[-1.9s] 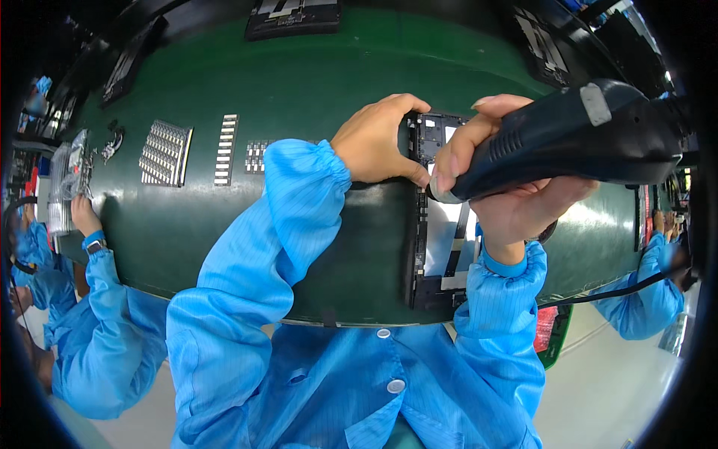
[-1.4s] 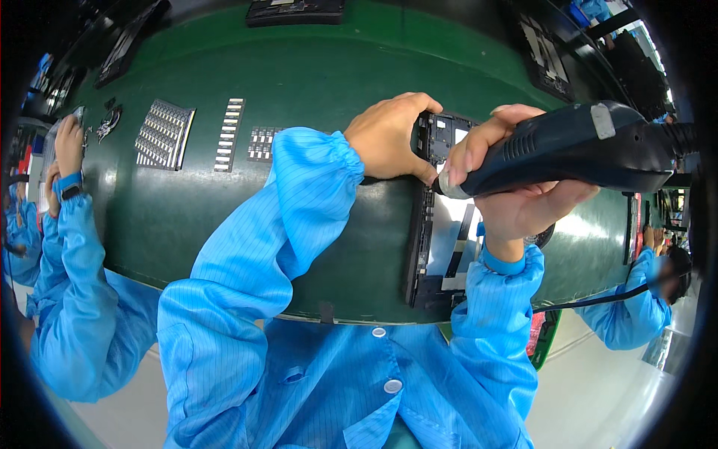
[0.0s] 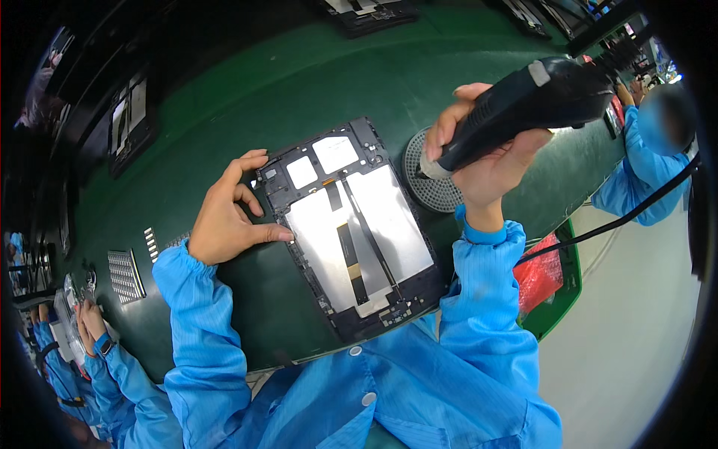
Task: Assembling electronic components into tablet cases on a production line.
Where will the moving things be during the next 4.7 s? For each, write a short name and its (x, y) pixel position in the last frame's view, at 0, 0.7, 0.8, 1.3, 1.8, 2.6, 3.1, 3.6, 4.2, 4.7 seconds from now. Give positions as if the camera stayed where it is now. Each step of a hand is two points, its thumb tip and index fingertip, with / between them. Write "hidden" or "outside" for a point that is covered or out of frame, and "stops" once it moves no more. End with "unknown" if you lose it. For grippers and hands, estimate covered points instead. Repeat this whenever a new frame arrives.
black electric screwdriver: (516, 112) (514, 119) (514, 118) (528, 150) (284, 124) (277, 172) (543, 143) (519, 160) (587, 144) (567, 99)
round gray screw tray: (435, 171) (435, 171) (435, 171) (435, 171) (435, 171) (435, 171) (435, 171) (435, 171) (435, 171) (476, 177)
open black tablet case: (350, 228) (347, 230) (347, 229) (354, 237) (343, 240) (340, 239) (348, 224) (203, 137) (157, 87) (157, 87)
left hand: (291, 238)/(266, 161) (292, 236)/(267, 162) (292, 236)/(267, 162) (286, 220)/(274, 164) (288, 204)/(278, 157) (288, 205)/(279, 158) (377, 321)/(381, 297) (225, 198)/(211, 170) (294, 168)/(273, 130) (457, 215)/(462, 135)
right hand: (560, 144)/(455, 85) (546, 155)/(448, 95) (545, 155)/(446, 95) (615, 202)/(480, 74) (371, 110)/(238, 124) (340, 189)/(230, 167) (611, 180)/(520, 77) (574, 193)/(489, 104) (539, 145)/(532, 94) (519, 91)/(535, 93)

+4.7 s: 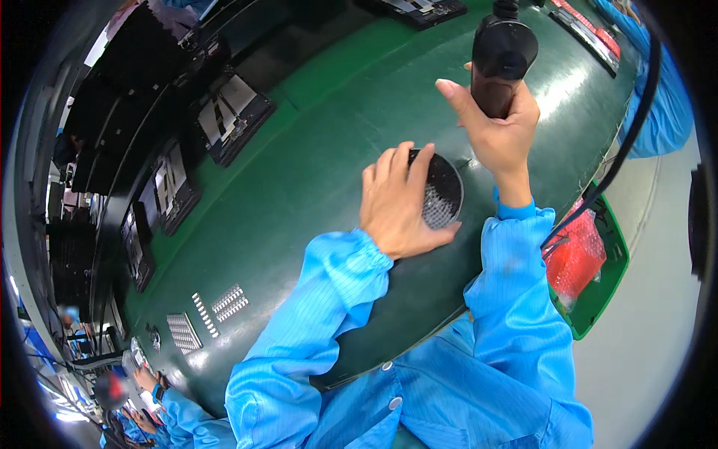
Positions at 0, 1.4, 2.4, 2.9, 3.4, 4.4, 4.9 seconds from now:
black electric screwdriver: (500, 62) (490, 61) (489, 36) (492, 39) (493, 44) (506, 57) (503, 73)
round gray screw tray: (432, 191) (377, 132) (431, 173) (441, 171) (428, 182) stops
open black tablet case: (233, 117) (233, 117) (233, 117) (233, 117) (233, 117) (340, 224) (342, 240)
double-row strip of small components: (229, 303) (229, 303) (229, 303) (229, 303) (229, 303) (229, 303) (267, 289)
left hand: (447, 228)/(423, 149) (407, 165)/(366, 107) (410, 207)/(399, 199) (469, 197)/(435, 152) (215, 203)/(212, 159) (360, 314)/(344, 279) (248, 311)/(233, 295)
right hand: (443, 84)/(465, 75) (440, 91)/(460, 66) (467, 63)/(481, 52) (470, 65)/(484, 54) (469, 68)/(483, 52) (466, 64)/(479, 36) (451, 94)/(458, 45)

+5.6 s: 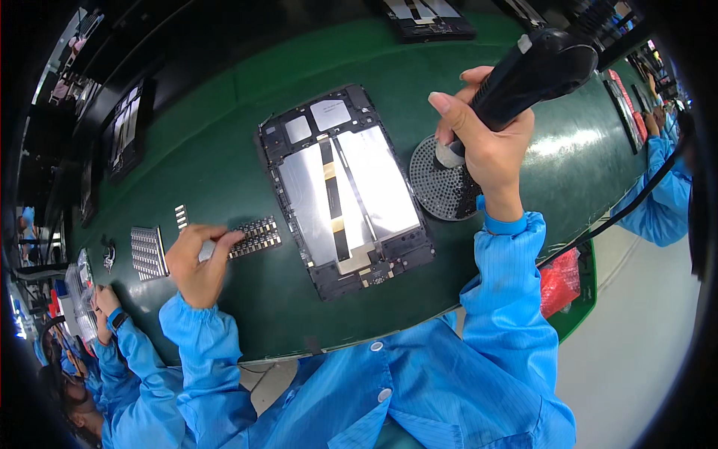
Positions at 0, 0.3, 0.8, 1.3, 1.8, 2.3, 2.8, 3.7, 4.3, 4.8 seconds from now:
black electric screwdriver: (522, 84) (518, 84) (535, 114) (386, 95) (256, 95) (256, 95) (250, 113) (517, 102) (503, 92) (502, 99)
double-row strip of small components: (251, 237) (263, 249) (263, 249) (263, 249) (263, 249) (263, 249) (263, 249) (256, 259) (265, 244) (229, 245)
left hand: (232, 235)/(221, 233) (267, 136)/(257, 138) (263, 171)/(253, 168) (291, 193)/(292, 187) (296, 188)/(289, 192) (292, 189)/(288, 189) (292, 187)/(286, 193) (235, 261)/(224, 249) (261, 229)/(254, 220) (273, 232)/(267, 225)
right hand: (437, 98)/(459, 82) (431, 104)/(454, 87) (469, 102)/(495, 72) (291, 134)/(316, 56) (212, 170)/(219, 130) (215, 166)/(219, 125) (212, 174)/(216, 137) (433, 105)/(463, 61) (411, 109)/(435, 89) (421, 110)/(446, 89)

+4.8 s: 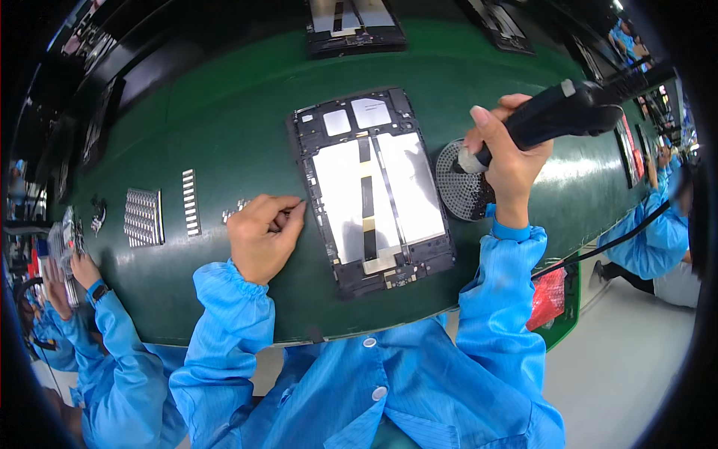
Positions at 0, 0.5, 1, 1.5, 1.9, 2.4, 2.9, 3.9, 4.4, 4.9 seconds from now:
black electric screwdriver: (544, 118) (554, 123) (327, 60) (322, 64) (348, 59) (561, 242) (591, 262) (496, 166) (463, 153) (602, 137)
open black tablet case: (372, 193) (372, 193) (372, 193) (372, 193) (372, 193) (389, 184) (341, 189) (166, 58) stops
open black tablet case: (353, 25) (353, 25) (353, 25) (353, 25) (353, 25) (353, 25) (353, 25) (353, 25) (283, 6) (365, 160)
left hand: (297, 208)/(292, 201) (324, 224)/(320, 217) (328, 232)/(329, 218) (319, 221)/(317, 211) (296, 209)/(309, 203) (393, 304)/(400, 268) (307, 282)/(300, 252) (252, 89)/(248, 43) (239, 56)/(244, 25) (328, 266)/(346, 224)
right hand: (476, 112)/(499, 99) (493, 102)/(520, 69) (271, 102)/(291, 51) (269, 117)/(285, 68) (268, 120)/(285, 84) (510, 294)/(507, 254) (522, 323)/(522, 298) (435, 250)/(422, 189) (429, 249)/(416, 174) (544, 122)/(557, 113)

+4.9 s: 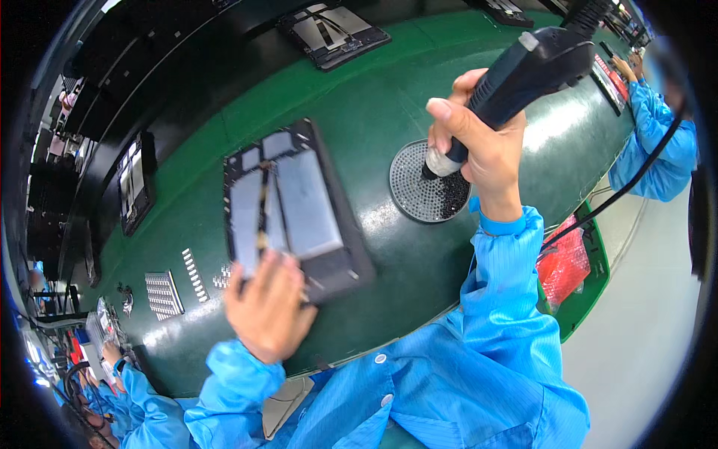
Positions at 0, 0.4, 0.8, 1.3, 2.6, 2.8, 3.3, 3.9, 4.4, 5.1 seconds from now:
black electric screwdriver: (516, 84) (472, 80) (471, 82) (465, 83) (226, 151) (226, 149) (224, 159) (286, 105) (490, 100) (473, 91)
open black tablet case: (292, 213) (332, 225) (335, 223) (332, 231) stops
double-row strip of small components: (223, 276) (223, 276) (223, 276) (223, 276) (223, 276) (223, 276) (223, 276) (259, 281) (253, 285) (225, 277)
left hand: (301, 306)/(294, 271) (352, 322)/(353, 296) (328, 298)/(328, 289) (283, 284)/(276, 279) (279, 221)/(275, 219) (277, 222)/(275, 220) (212, 265)/(210, 254) (237, 285)/(229, 274) (232, 267)/(225, 271) (246, 182)/(240, 185)
right hand: (432, 108)/(451, 87) (396, 113)/(417, 92) (395, 115)/(417, 98) (394, 114)/(414, 92) (206, 213)/(203, 182) (209, 210)/(205, 182) (203, 218)/(209, 194) (223, 182)/(227, 112) (411, 120)/(433, 96) (392, 126)/(412, 107)

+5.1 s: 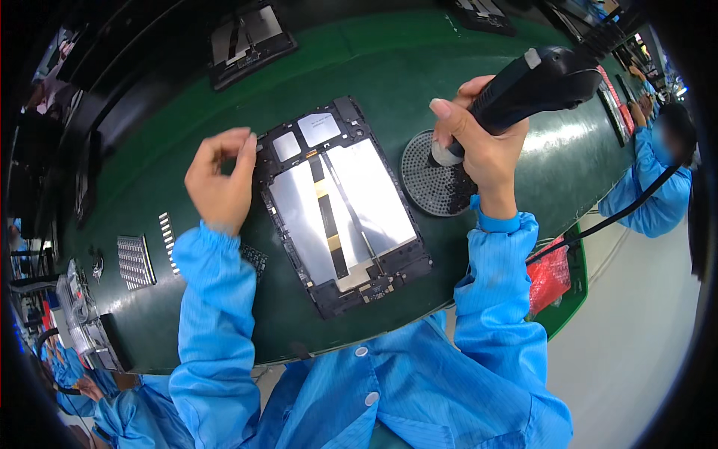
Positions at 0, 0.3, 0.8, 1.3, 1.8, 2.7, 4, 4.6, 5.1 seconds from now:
black electric screwdriver: (525, 92) (518, 95) (228, 70) (216, 87) (218, 118) (424, 134) (507, 109) (498, 77) (488, 81)
open black tablet case: (341, 207) (341, 207) (341, 207) (341, 207) (341, 207) (265, 55) (213, 50) stops
open black tablet case: (249, 43) (249, 43) (249, 43) (249, 43) (249, 43) (249, 43) (289, 221) (339, 220) (334, 220)
left hand: (248, 141)/(241, 143) (225, 207)/(218, 205) (272, 233)/(271, 210) (252, 218)/(252, 199) (246, 224)/(251, 206) (285, 119)/(276, 92) (290, 320)/(284, 280) (278, 206)/(265, 160) (253, 226)/(252, 214)
right hand: (435, 105)/(458, 91) (440, 102)/(465, 82) (185, 166)/(193, 114) (191, 170)/(200, 133) (197, 186)/(199, 151) (500, 139)/(368, 119) (561, 142)/(432, 84) (537, 90)/(440, 68) (529, 105)/(432, 75)

